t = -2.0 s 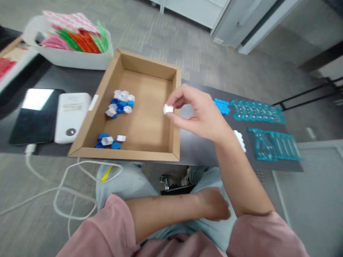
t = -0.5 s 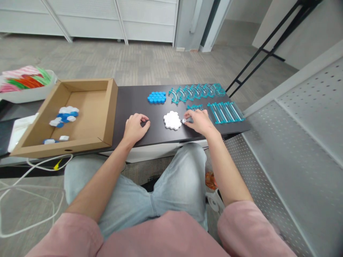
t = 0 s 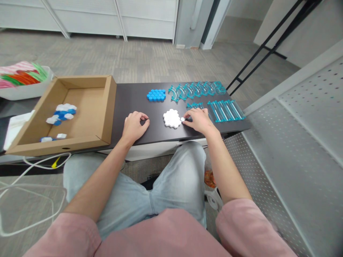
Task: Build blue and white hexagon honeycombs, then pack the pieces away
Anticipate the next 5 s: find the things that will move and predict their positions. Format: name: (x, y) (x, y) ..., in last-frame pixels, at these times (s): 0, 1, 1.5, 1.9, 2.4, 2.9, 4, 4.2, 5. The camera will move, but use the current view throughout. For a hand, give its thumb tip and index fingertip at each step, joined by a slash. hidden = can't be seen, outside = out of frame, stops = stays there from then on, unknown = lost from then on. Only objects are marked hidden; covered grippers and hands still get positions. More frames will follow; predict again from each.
white hexagon piece: (62, 136) (62, 136) (62, 136) (62, 136) (66, 135) (108, 98) (186, 116) stops
right hand: (183, 121)/(184, 119) (183, 122)/(183, 119) (164, 126)/(165, 124) (76, 132)/(73, 134) (69, 136)/(65, 136) (104, 104)/(109, 97) (187, 114)/(188, 114) (185, 114)/(187, 115) (184, 116)/(186, 117)

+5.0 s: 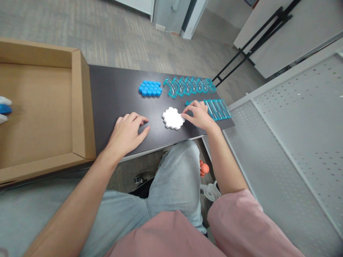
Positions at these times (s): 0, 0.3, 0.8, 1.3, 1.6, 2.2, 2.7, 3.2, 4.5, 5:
blue hexagon piece: hidden hidden hidden hidden hidden hidden hidden outside (156, 99) (147, 101)
right hand: (182, 114)/(183, 115) (182, 115)/(184, 116) (174, 108)/(175, 110) outside outside outside outside outside (155, 101)/(154, 97) (150, 103)/(148, 100)

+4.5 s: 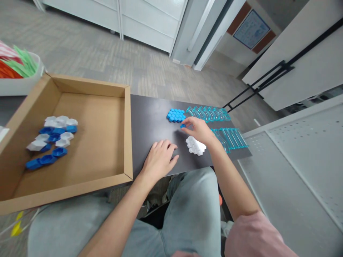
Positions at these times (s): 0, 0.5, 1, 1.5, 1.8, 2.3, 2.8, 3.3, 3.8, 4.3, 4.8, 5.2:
blue hexagon piece: (183, 126) (174, 126) (174, 123) stops
blue hexagon piece: (59, 152) (59, 152) (59, 152) (59, 152) (59, 152) (59, 152) (59, 152) (132, 133) (179, 121) (180, 125) (179, 125) (179, 121)
right hand: (182, 128)/(181, 125) (176, 129)/(175, 126) (175, 125)/(175, 123) (175, 125)/(175, 122) (175, 125)/(175, 122) (176, 123)/(177, 120) (74, 151)/(66, 149) (63, 153)/(53, 151) (177, 125)/(180, 120) (180, 129)/(181, 126) (180, 128)/(181, 126) (177, 124)/(176, 120)

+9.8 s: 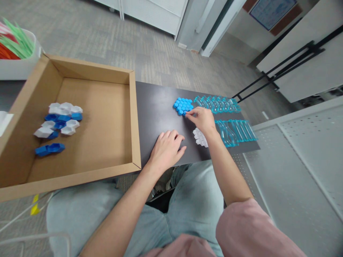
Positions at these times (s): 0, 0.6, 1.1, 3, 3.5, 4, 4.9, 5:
blue hexagon piece: (57, 148) (57, 148) (57, 148) (57, 148) (94, 137) (135, 125) (191, 118) (191, 117)
right hand: (186, 115)/(185, 115) (187, 114)/(185, 114) (187, 116)/(185, 114) (156, 120)/(152, 116) (62, 146)/(57, 144) (130, 128)/(132, 125) (191, 121)/(192, 118) (190, 120)/(192, 117)

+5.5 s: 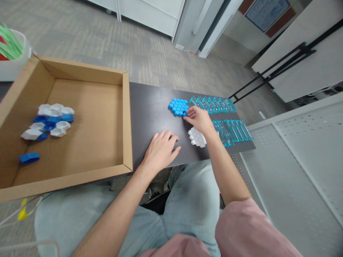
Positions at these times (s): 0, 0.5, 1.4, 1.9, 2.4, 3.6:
blue hexagon piece: (29, 158) (29, 158) (29, 158) (29, 158) (22, 157) (119, 110)
right hand: (184, 118)/(186, 114) (185, 117)/(186, 115) (184, 117)/(186, 114) (90, 151)/(85, 150) (27, 156)/(27, 154) (118, 113)/(116, 113)

